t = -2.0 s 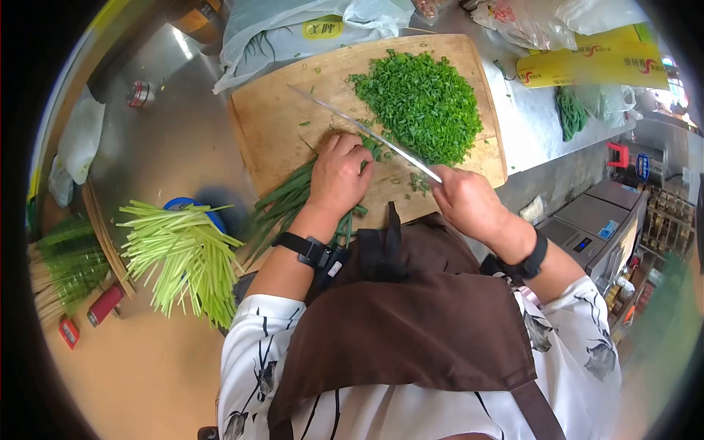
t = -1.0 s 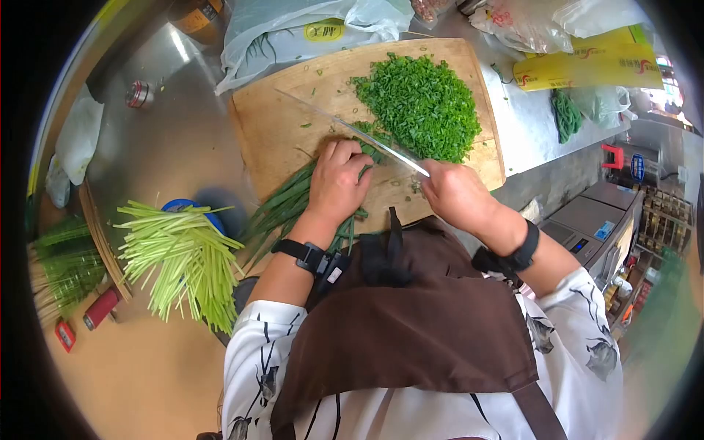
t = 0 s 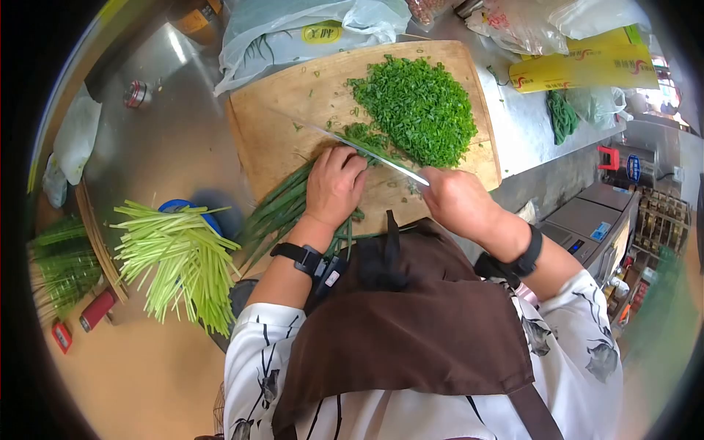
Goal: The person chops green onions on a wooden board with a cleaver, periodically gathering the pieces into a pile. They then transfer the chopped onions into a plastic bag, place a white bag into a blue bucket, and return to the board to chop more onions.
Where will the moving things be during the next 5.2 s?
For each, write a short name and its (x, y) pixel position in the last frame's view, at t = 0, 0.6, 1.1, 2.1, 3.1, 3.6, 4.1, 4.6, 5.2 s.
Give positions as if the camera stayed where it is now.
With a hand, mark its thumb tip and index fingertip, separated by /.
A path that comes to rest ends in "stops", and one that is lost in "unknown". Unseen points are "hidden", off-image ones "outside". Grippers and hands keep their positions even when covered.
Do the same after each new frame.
steel cleaver with wooden handle: (357, 147) (368, 161) (366, 156) (346, 152) (350, 156) (345, 158) (345, 159) (339, 164) (346, 164)
bunch of dark green onions: (301, 196) (300, 196) (298, 203) (298, 207) (295, 210) stops
left hand: (362, 173)/(362, 165) (363, 172)/(360, 167) (359, 177)/(357, 170) (359, 183)/(355, 179) (355, 184)/(352, 180) (354, 186)/(351, 182) (354, 186)/(351, 182) (352, 189)/(347, 186) (352, 191)/(349, 185)
right hand: (427, 189)/(432, 187) (439, 205)/(443, 203) (436, 200)/(441, 199) (405, 184)/(408, 182) (407, 188)/(410, 186) (402, 188)/(405, 187) (398, 190)/(403, 189) (394, 190)/(400, 186) (407, 194)/(410, 193)

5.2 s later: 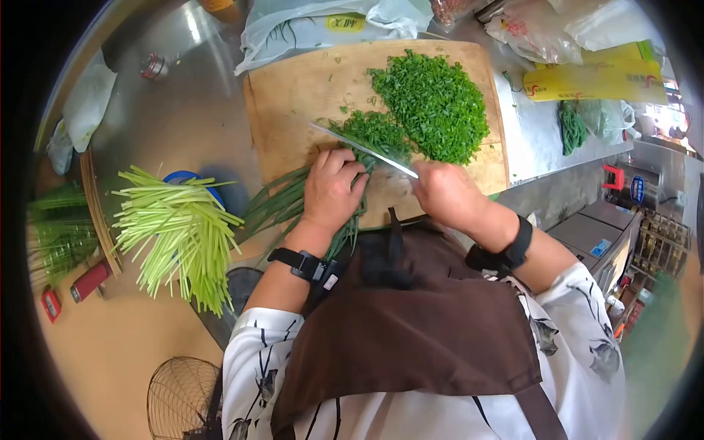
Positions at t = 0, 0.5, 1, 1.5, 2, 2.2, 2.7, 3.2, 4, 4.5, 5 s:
steel cleaver with wooden handle: (361, 148) (359, 149) (353, 146) (347, 150) (348, 154) (362, 159) (359, 152) (346, 151) (400, 99) (418, 93) (420, 96)
bunch of dark green onions: (301, 196) (301, 198) (299, 197) (300, 198) (296, 201) (296, 202) (295, 200) (295, 203) (320, 184) (329, 164) (333, 169)
left hand: (363, 178)/(361, 171) (360, 178)/(358, 172) (359, 178)/(357, 169) (360, 175)/(356, 171) (358, 182)/(355, 174) (356, 181)/(353, 174) (354, 182)/(350, 177) (358, 192)/(353, 178) (367, 174)/(363, 169) (380, 155)/(375, 145) (370, 157)/(373, 145)
right hand: (419, 184)/(422, 184) (413, 180)/(415, 178) (408, 182)/(411, 178) (405, 187)/(409, 186) (405, 188)/(409, 187) (433, 206)/(440, 205) (420, 196)/(428, 196) (405, 191)/(410, 188) (441, 155)/(445, 155) (463, 138)/(481, 130) (367, 151)/(378, 165)

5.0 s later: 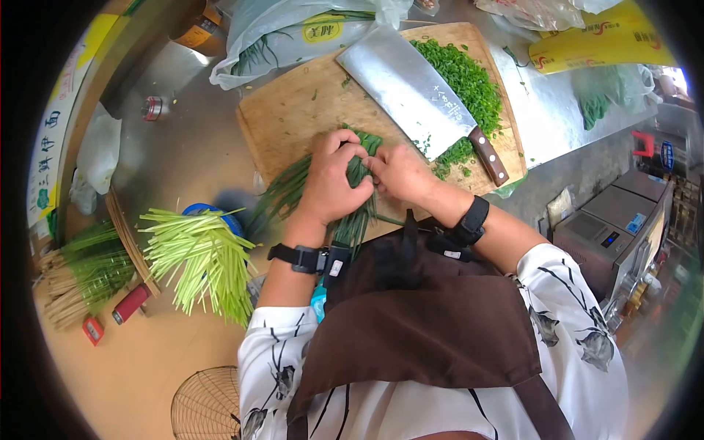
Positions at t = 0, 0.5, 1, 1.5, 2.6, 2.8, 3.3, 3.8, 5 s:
steel cleaver with wooden handle: (409, 93) (409, 93) (409, 93) (408, 94) (375, 143) (378, 140) (374, 137) (376, 142) (369, 159)
bunch of dark green onions: (330, 185) (331, 183) (334, 181) (325, 187) (315, 186) (313, 188) (311, 188) (309, 191) (308, 194)
right hand: (363, 160)/(378, 171) (365, 157)/(376, 165) (376, 164)/(368, 163) (478, 160)/(487, 135) (435, 176)/(431, 163) (435, 169)/(436, 162) (441, 175)/(435, 159) (434, 173)/(437, 167) (445, 201)/(448, 199)

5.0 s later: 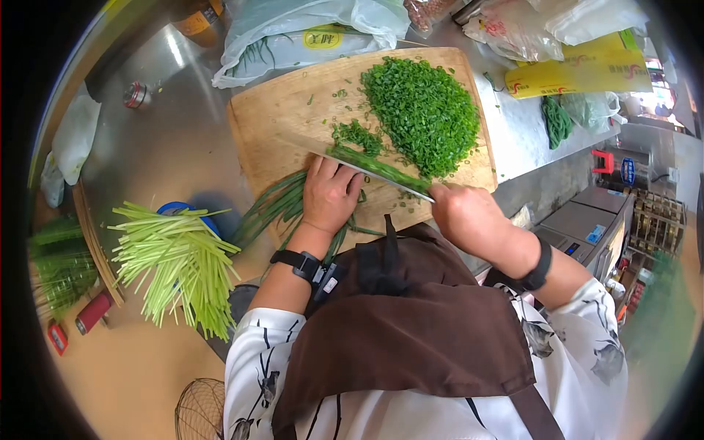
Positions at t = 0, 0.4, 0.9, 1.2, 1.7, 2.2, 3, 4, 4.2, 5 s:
steel cleaver with wooden handle: (361, 167) (369, 170) (370, 174) (350, 158) (347, 157) (346, 161) (369, 181) (368, 185) (342, 170) (350, 132)
left hand: (359, 172)/(360, 164) (357, 176)/(356, 170) (356, 179)/(357, 170) (357, 181)/(354, 176) (354, 187)/(355, 178) (353, 185)/(353, 180) (353, 185)/(352, 181) (352, 190)/(348, 186) (352, 193)/(348, 189) (356, 193)/(354, 186)
right hand: (437, 207)/(439, 206) (439, 209)/(444, 205) (437, 210)/(443, 207) (400, 187)/(405, 184) (399, 191)/(405, 191) (399, 189)/(405, 189) (435, 220)/(439, 218) (430, 222)/(436, 221) (394, 199)/(400, 199) (415, 184)/(423, 184)

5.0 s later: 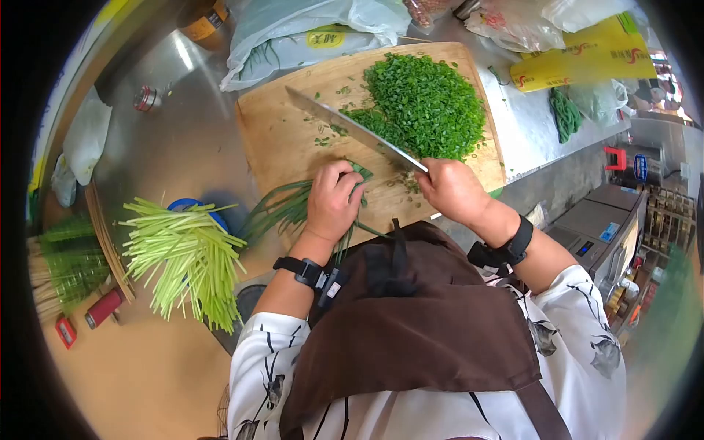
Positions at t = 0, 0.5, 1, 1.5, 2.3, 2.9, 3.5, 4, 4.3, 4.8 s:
steel cleaver with wooden handle: (354, 128) (393, 155) (373, 137) (367, 144) (354, 150) (356, 150) (367, 160) (360, 167) (353, 162) (351, 166)
bunch of dark green onions: (305, 200) (314, 178) (313, 180) (313, 182) (310, 188) (310, 194) (306, 197) (305, 202) stops
left hand: (361, 187)/(358, 180) (375, 161)/(375, 154) (374, 165)/(372, 158) (372, 169)/(368, 163) (368, 171)/(367, 165) (372, 181)/(369, 168) (367, 184)/(361, 180) stops
right hand: (419, 177)/(427, 177) (454, 197)/(462, 196) (436, 180)/(443, 179) (434, 186)/(441, 186) (412, 179)/(414, 178) (411, 178)/(416, 175) (435, 201)/(441, 199) (430, 204)/(435, 201) (407, 187)/(411, 187) (405, 191)/(410, 188)

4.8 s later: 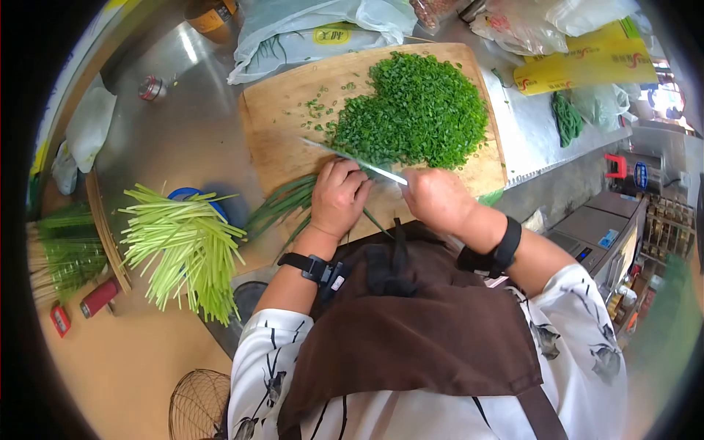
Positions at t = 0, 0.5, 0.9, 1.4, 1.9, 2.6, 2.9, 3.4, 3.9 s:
steel cleaver with wooden handle: (354, 159) (354, 164) (380, 179) (383, 120) (388, 117) (382, 113) (379, 117) (362, 148) (372, 155)
bunch of dark green onions: (306, 197) (304, 198) (300, 198) (304, 181) (318, 170) (314, 185) (313, 189) (301, 192) (302, 189)
left hand: (365, 181)/(363, 176) (364, 183)/(363, 177) (362, 187)/(360, 183) (368, 172)/(367, 166) (367, 170)/(353, 161) (373, 172)/(361, 161) (367, 171)/(362, 161) (361, 170)/(354, 164) (361, 172)/(357, 165)
right hand: (408, 186)/(412, 184) (411, 190)/(416, 189) (440, 214)/(443, 210) (428, 167)/(433, 163) (427, 165)/(427, 155) (434, 162)/(439, 153) (432, 171)/(438, 166) (420, 192)/(421, 183) (437, 203)/(440, 197)

